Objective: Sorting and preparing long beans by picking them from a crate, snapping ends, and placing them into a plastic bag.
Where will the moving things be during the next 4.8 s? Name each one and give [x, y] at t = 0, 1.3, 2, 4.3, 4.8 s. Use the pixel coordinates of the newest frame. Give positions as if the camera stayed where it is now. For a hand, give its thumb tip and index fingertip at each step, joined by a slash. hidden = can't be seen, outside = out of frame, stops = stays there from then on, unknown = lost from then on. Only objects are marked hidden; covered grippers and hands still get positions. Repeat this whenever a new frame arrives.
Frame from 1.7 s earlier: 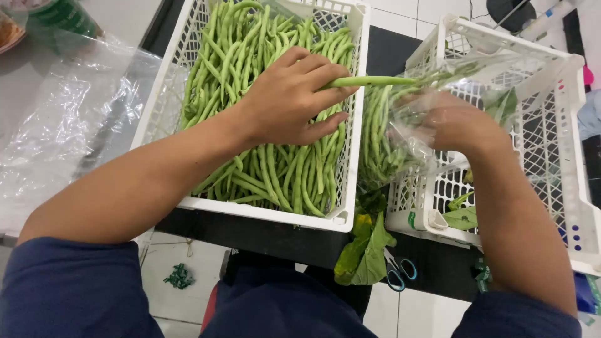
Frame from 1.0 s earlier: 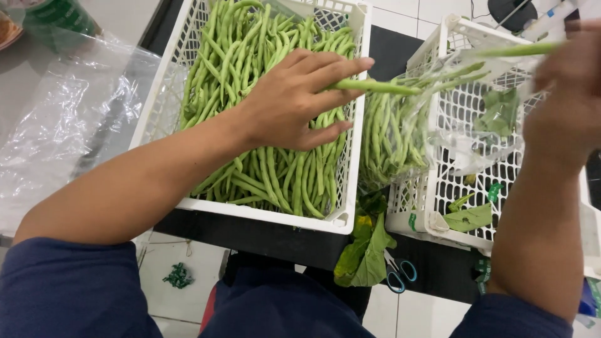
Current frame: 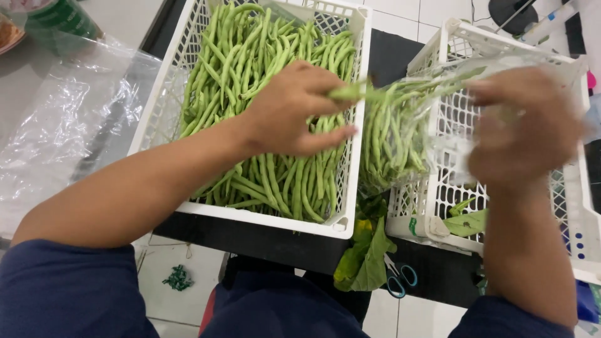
left hand: [353, 132]/[352, 116] [301, 64]/[282, 60] [307, 71]/[288, 66] [318, 82]/[307, 68] [355, 136]/[371, 97]
right hand: [494, 93]/[480, 90] [426, 145]/[413, 115] [393, 150]/[404, 115] unknown

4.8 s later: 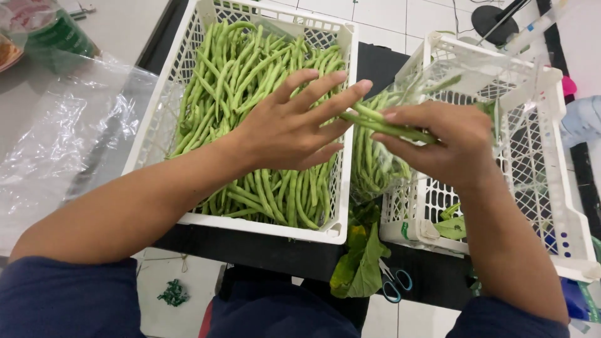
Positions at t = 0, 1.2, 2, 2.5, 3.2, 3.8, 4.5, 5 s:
small bunch of green beans: [390, 127] [321, 47] hidden hidden hidden hidden hidden hidden
left hand: [345, 147]/[358, 110] [313, 88]/[310, 78] [293, 84]/[262, 100] [288, 85]/[284, 75] [291, 90]/[285, 77] [291, 90]/[283, 81] [296, 90]/[286, 94] [298, 90]/[288, 86]
right hand: [379, 140]/[389, 119] [416, 136]/[408, 121] [366, 144]/[402, 159] [375, 151]/[400, 158] [380, 145]/[391, 134] [387, 151]/[392, 146] [396, 144]/[398, 143] [387, 149]/[389, 142]

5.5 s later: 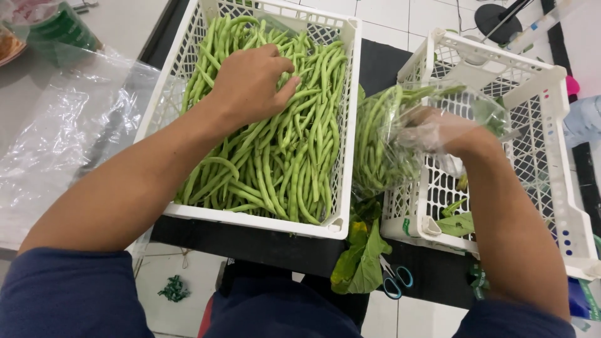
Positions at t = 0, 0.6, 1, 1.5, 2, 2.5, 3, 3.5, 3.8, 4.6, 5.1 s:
pair of green beans: hidden hidden [509, 78] outside [388, 120] [366, 107] [296, 37] hidden hidden hidden hidden
left hand: [302, 78]/[290, 77] [302, 83]/[294, 84] [319, 89]/[320, 77] [323, 99]/[325, 84] [348, 144]/[368, 110] [346, 130]/[355, 110] [296, 60]/[270, 90] [283, 58]/[259, 85] [289, 70]/[262, 96] [277, 59]/[254, 85] [262, 66]/[274, 57]
right hand: [401, 140]/[401, 135] [432, 105]/[434, 116] [569, 60]/[563, 56] outside [375, 121]/[371, 109] [368, 128]/[373, 96] [416, 126]/[412, 131] [392, 140]/[382, 106] [388, 138]/[377, 129] [397, 133]/[392, 136] [385, 126]/[404, 91]

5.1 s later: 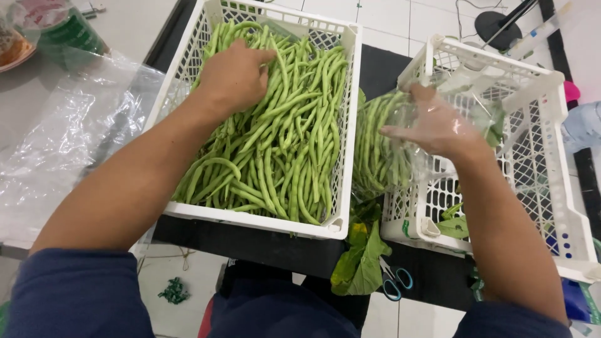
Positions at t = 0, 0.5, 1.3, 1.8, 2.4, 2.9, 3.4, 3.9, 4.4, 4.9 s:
small bunch of green beans: hidden hidden hidden hidden hidden hidden [432, 134] [474, 117] [437, 104] [395, 91]
left hand: [264, 70]/[276, 61] [287, 69]/[277, 55] [293, 76]/[283, 67] [293, 79]/[287, 72] [295, 77]/[286, 74] [294, 77]/[283, 75] [296, 78]/[282, 82] [298, 79]/[286, 80] [299, 79]/[286, 83] [355, 146]/[366, 111]
right hand: [384, 128]/[403, 94] [374, 132]/[385, 102] [433, 97]/[415, 93] [394, 129]/[393, 99] [392, 136]/[401, 122] [412, 122]/[405, 124] [448, 140]/[440, 126] [507, 83]/[502, 79] outside/[580, 69] [431, 84]/[444, 76]

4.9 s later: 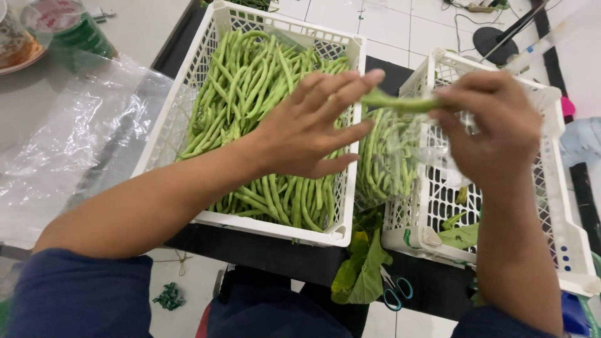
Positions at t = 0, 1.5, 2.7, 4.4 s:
small bunch of green beans: [399, 102] [324, 46] hidden hidden
left hand: [359, 154]/[371, 121] [322, 84]/[322, 74] [305, 93]/[281, 83] [324, 96]/[313, 90]
right hand: [435, 97]/[447, 90] [449, 128]/[460, 139] [402, 142]/[395, 132] [587, 58]/[591, 63]

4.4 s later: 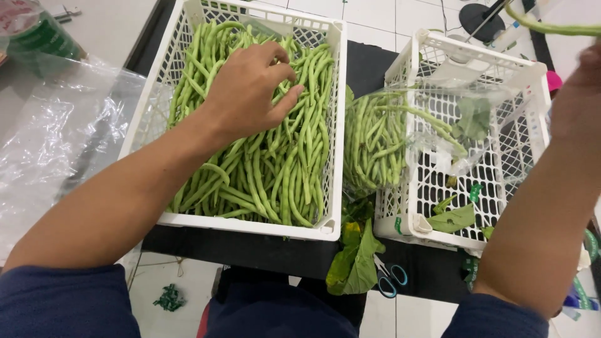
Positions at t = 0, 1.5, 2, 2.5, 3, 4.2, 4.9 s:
small bunch of green beans: [556, 27] [353, 131] [358, 135] [360, 131] [338, 101] hidden hidden
left hand: [304, 90]/[292, 85] [333, 184]/[334, 158] [337, 196]/[358, 161] [337, 201]/[372, 149] [337, 162]/[344, 130] [300, 81]/[293, 72] [303, 87]/[300, 81]
right hand: [573, 35]/[577, 41] [360, 145]/[375, 130] [369, 140]/[380, 127] [382, 118]/[394, 118] [465, 101]/[456, 100] [411, 137]/[411, 144] [402, 125]/[390, 106]

